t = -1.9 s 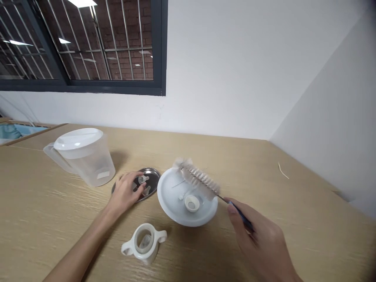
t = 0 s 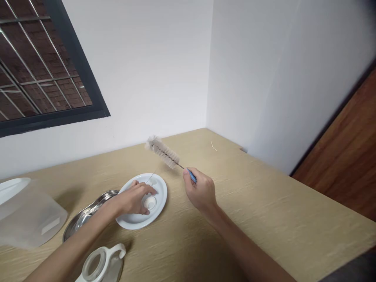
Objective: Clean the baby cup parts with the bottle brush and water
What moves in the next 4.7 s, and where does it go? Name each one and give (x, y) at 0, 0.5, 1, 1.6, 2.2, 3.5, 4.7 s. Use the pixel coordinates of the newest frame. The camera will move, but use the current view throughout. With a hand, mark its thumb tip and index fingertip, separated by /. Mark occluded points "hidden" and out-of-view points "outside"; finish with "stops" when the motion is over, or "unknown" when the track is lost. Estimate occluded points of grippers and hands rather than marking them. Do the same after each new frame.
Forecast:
bottle brush with blue handle: (172, 160) (157, 177) (148, 192) (146, 194) (139, 202) (148, 191) (147, 191)
small white screw ring: (150, 202) (117, 201) (109, 210) (106, 211) (110, 212) (103, 211) (106, 213)
left hand: (147, 213)/(156, 195) (114, 205)/(111, 188) (106, 218)/(99, 201) (105, 219)/(100, 206) (109, 219)/(107, 206) (104, 217)/(102, 200) (103, 221)/(104, 206)
right hand: (186, 170)/(185, 176) (174, 181)/(176, 192) (161, 198)/(157, 196) (159, 203)/(156, 198) (157, 207)/(152, 198) (161, 200)/(158, 195) (161, 201)/(156, 196)

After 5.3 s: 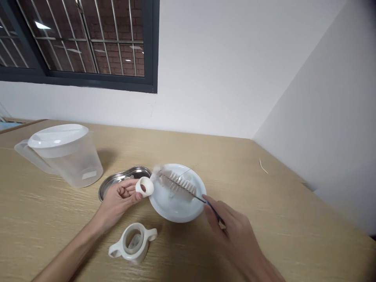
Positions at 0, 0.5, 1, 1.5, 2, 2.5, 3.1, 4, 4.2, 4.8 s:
bottle brush with blue handle: (189, 192) (194, 190) (187, 199) (188, 197) (195, 191) (195, 191) (186, 200) (195, 191) (192, 200) (187, 200)
left hand: (145, 193)/(147, 184) (147, 197)/(142, 179) (148, 198)/(144, 179) (143, 192)/(147, 186) (140, 186)/(146, 198) (140, 187)/(146, 197) (144, 191)/(150, 182) (149, 201)/(147, 180) (148, 200)/(146, 177) (148, 203)/(144, 187)

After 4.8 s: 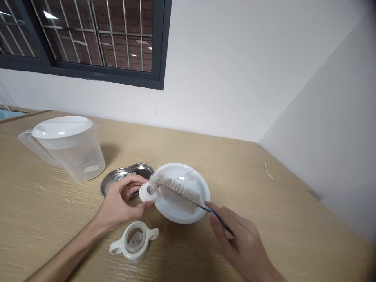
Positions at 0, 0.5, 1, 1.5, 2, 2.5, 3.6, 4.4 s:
bottle brush with blue handle: (192, 201) (192, 201) (193, 200) (199, 196) (200, 198) (186, 204) (192, 200) (195, 196)
small white screw ring: (148, 192) (148, 191) (147, 190) (146, 186) (146, 189) (146, 190) (148, 184) (149, 185)
left hand: (151, 202)/(148, 185) (151, 200)/(147, 185) (150, 199)/(140, 187) (150, 195)/(147, 180) (150, 196)/(147, 177) (148, 198)/(147, 177) (151, 194)/(146, 177) (146, 190)/(151, 176)

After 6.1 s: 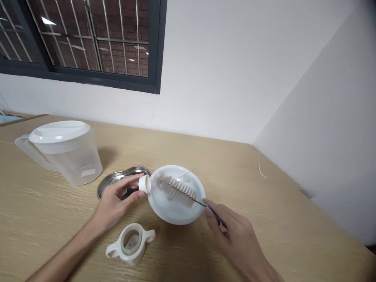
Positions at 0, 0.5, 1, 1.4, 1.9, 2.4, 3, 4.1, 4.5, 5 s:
bottle brush with blue handle: (191, 197) (191, 196) (186, 201) (188, 199) (196, 194) (191, 196) (191, 195) (186, 199) (186, 199) (184, 202)

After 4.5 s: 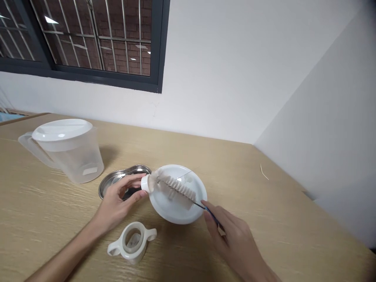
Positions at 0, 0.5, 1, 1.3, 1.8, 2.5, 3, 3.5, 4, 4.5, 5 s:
bottle brush with blue handle: (188, 199) (186, 202) (187, 200) (194, 192) (189, 201) (189, 202) (190, 202) (189, 202) (195, 195) (194, 195) (189, 199)
right hand: (208, 215)/(202, 203) (206, 218)/(198, 206) (211, 216)/(204, 204) (213, 211)/(210, 201) (209, 214)/(208, 205) (208, 216)/(207, 210) (209, 216)/(207, 208) (210, 214)/(206, 207) (213, 209)/(210, 204) (213, 213)/(207, 205) (209, 214)/(206, 207)

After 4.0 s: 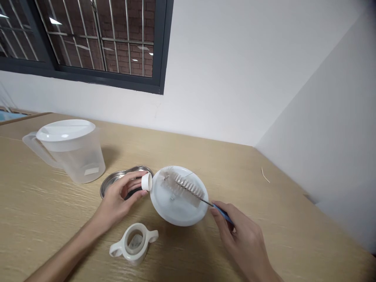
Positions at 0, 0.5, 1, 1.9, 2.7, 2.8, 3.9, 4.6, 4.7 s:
bottle brush with blue handle: (197, 196) (196, 196) (192, 200) (194, 198) (203, 194) (204, 193) (198, 201) (202, 196) (197, 202)
small white screw ring: (147, 182) (151, 186) (151, 187) (153, 190) (152, 190) (151, 189) (149, 186) (150, 186) (151, 189)
left hand: (147, 188)/(146, 173) (149, 191)/(152, 179) (148, 189)/(150, 175) (147, 191)/(149, 176) (145, 190)/(149, 175) (145, 190)/(149, 175) (144, 186)/(153, 182) stops

